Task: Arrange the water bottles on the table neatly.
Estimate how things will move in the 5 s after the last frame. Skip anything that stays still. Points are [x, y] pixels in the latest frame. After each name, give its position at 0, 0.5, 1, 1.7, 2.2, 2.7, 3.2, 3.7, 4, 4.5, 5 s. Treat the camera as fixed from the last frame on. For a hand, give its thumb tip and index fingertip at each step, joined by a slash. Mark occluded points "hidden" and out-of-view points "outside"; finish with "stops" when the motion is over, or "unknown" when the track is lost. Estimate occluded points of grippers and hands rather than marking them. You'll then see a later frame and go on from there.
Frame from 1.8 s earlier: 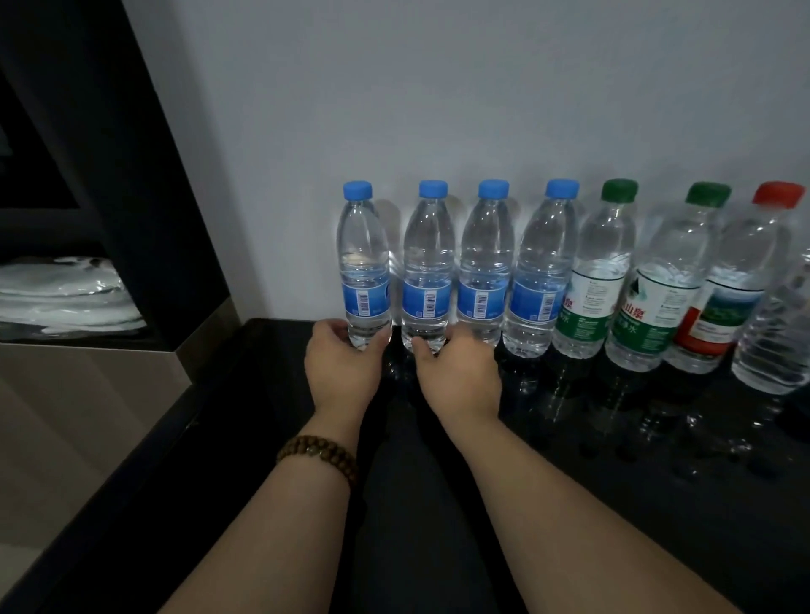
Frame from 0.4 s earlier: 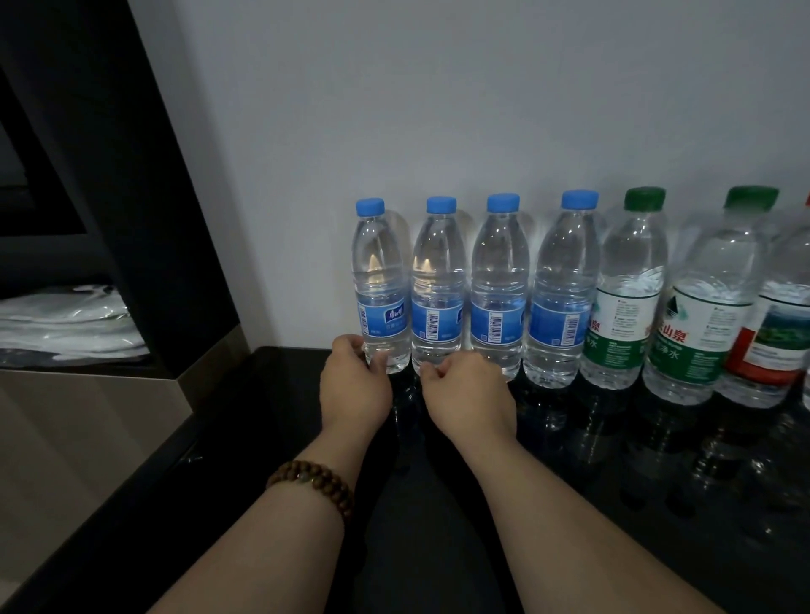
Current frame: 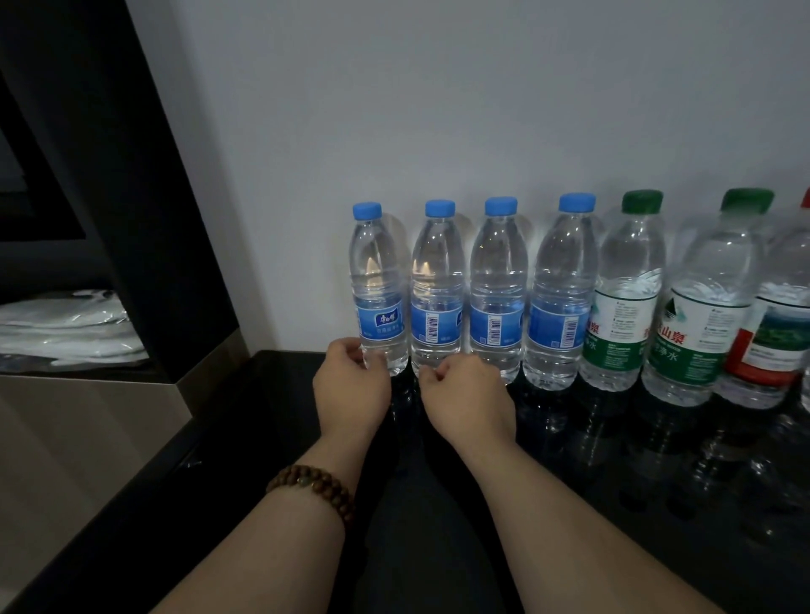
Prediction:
left hand: [376, 350]/[356, 339] [395, 346]/[381, 331] [399, 353]/[390, 337] [383, 341]/[359, 332] [373, 344]/[360, 332] [398, 339]/[364, 326] [391, 341]/[363, 322] [376, 341]/[360, 329] [378, 336]/[364, 323] [387, 334]/[365, 322] [378, 335]/[364, 327]
right hand: [431, 364]/[441, 390] [433, 364]/[443, 391] [434, 364]/[441, 387] [431, 357]/[442, 389] [433, 357]/[442, 389] [432, 357]/[440, 387] [426, 359]/[437, 394] [421, 371]/[413, 368] [414, 374]/[407, 348] [413, 376]/[403, 345] [413, 372]/[406, 341]

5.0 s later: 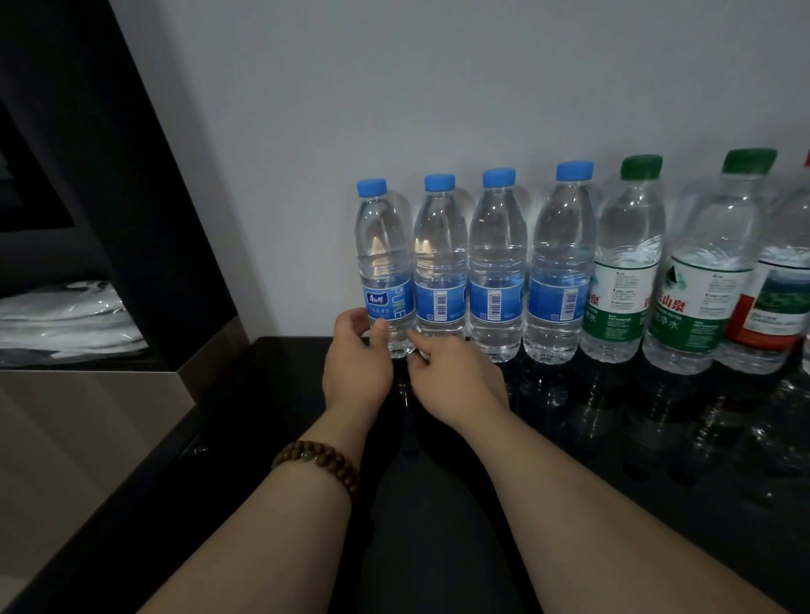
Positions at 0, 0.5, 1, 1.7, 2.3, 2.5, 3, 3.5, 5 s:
left hand: [377, 317]/[362, 309] [380, 315]/[362, 300] [398, 319]/[369, 310] [387, 319]/[371, 322] [424, 332]/[418, 314] [422, 339]/[421, 312] [417, 337]/[422, 315] [415, 335]/[416, 311] [404, 327]/[405, 307]
right hand: [414, 351]/[405, 321] [411, 350]/[402, 324] [412, 351]/[404, 324] [451, 344]/[452, 373] [468, 340]/[463, 367] [464, 341]/[461, 368] [464, 339]/[464, 365] [461, 338]/[456, 363] [459, 332]/[446, 346]

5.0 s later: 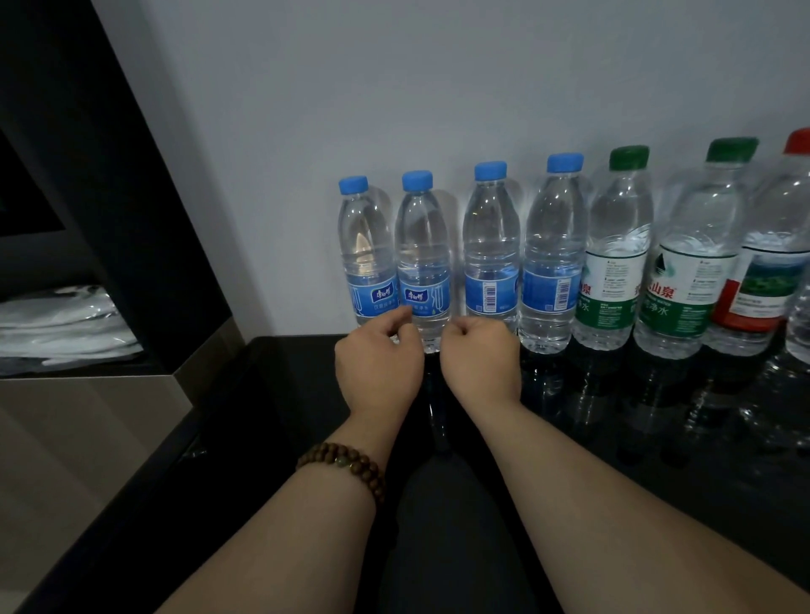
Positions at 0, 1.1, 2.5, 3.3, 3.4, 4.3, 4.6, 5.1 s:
left hand: [401, 322]/[401, 302] [397, 329]/[397, 311] [396, 317]/[358, 321] [388, 312]/[374, 306] [386, 312]/[367, 304] [398, 312]/[383, 302] [396, 313]/[386, 301] [393, 321]/[360, 301]
right hand: [455, 325]/[443, 339] [446, 331]/[441, 329] [432, 323]/[445, 317] [429, 328]/[450, 318] [429, 328]/[451, 320] [429, 328]/[463, 322] stops

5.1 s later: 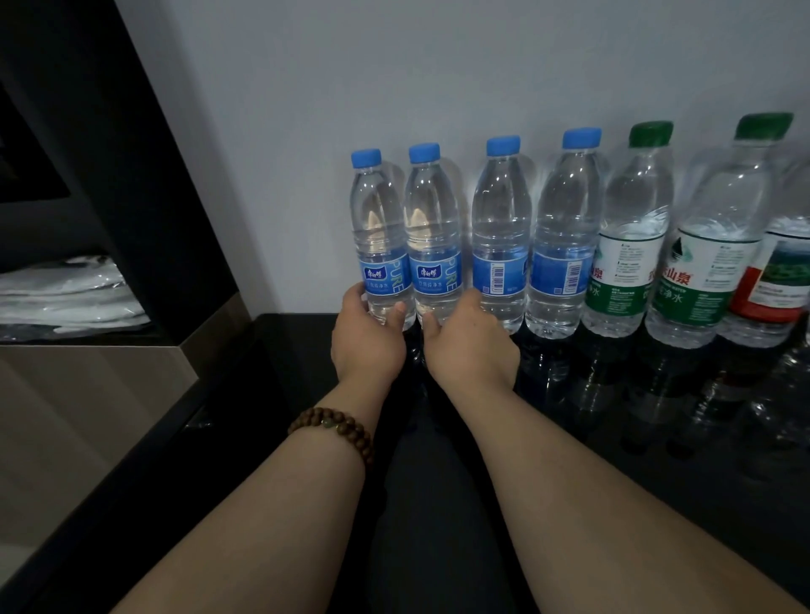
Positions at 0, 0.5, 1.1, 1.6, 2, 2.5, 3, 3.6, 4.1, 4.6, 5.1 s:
left hand: [398, 301]/[366, 280] [404, 296]/[358, 283] [480, 298]/[479, 291] [491, 326]/[485, 293] [498, 337]/[490, 282] [493, 345]/[488, 278] [489, 339]/[480, 277] [491, 337]/[486, 288] [498, 338]/[497, 296] stops
right hand: [433, 311]/[469, 300] [435, 309]/[468, 303] [511, 326]/[524, 338] [536, 315]/[520, 304] [525, 317]/[519, 294] [522, 315]/[511, 298] [523, 315]/[515, 285] [523, 313]/[518, 285] [525, 312]/[521, 281] [530, 311]/[521, 282] [533, 306]/[524, 282]

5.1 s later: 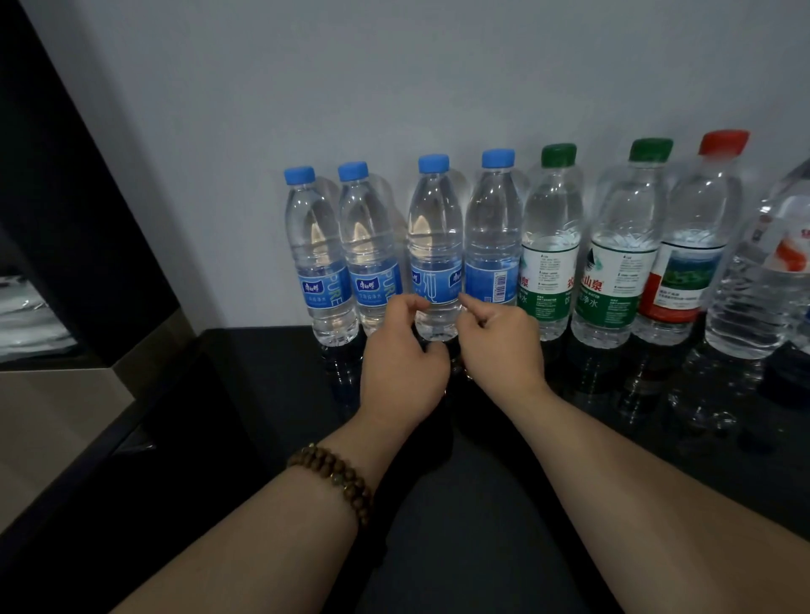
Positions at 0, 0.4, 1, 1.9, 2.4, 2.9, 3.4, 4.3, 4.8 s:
left hand: [432, 348]/[430, 306] [432, 350]/[431, 307] [427, 344]/[425, 308] [371, 308]/[307, 296] [382, 313]/[315, 303] [378, 313]/[317, 301] [373, 314]/[292, 304] [476, 380]/[479, 308] [471, 377]/[475, 314]
right hand: [467, 315]/[460, 291] [462, 318]/[449, 298] [462, 317]/[453, 294] [453, 327]/[450, 333] [446, 325]/[447, 325] [444, 327]/[443, 317] [460, 326]/[452, 343] [528, 305]/[510, 321] [521, 308]/[507, 331]

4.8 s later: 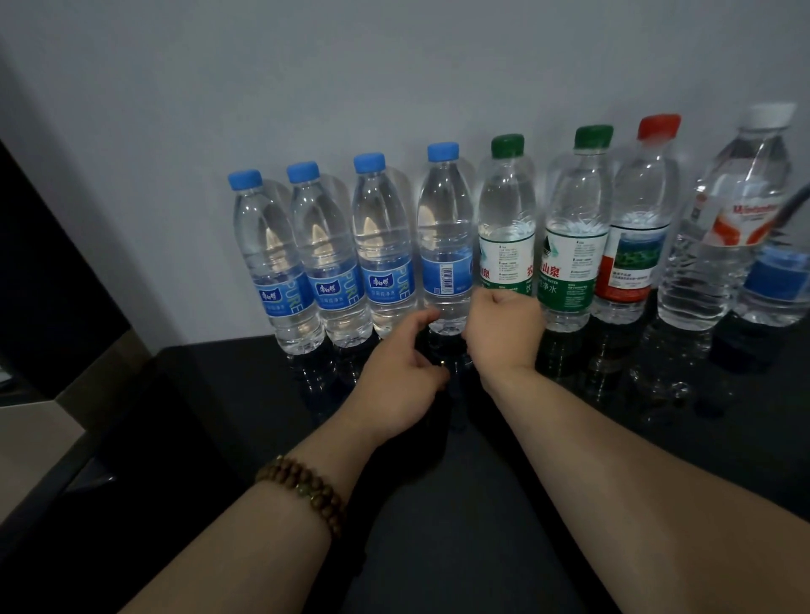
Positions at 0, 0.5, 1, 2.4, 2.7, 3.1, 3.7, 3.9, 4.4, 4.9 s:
right hand: [484, 300]/[473, 324] [479, 299]/[470, 324] [476, 299]/[469, 318] [470, 300]/[460, 322] [472, 301]/[464, 328] [469, 300]/[455, 308] [467, 304]/[452, 313] [477, 299]/[465, 319] [479, 298]/[469, 323] [476, 295]/[458, 311]

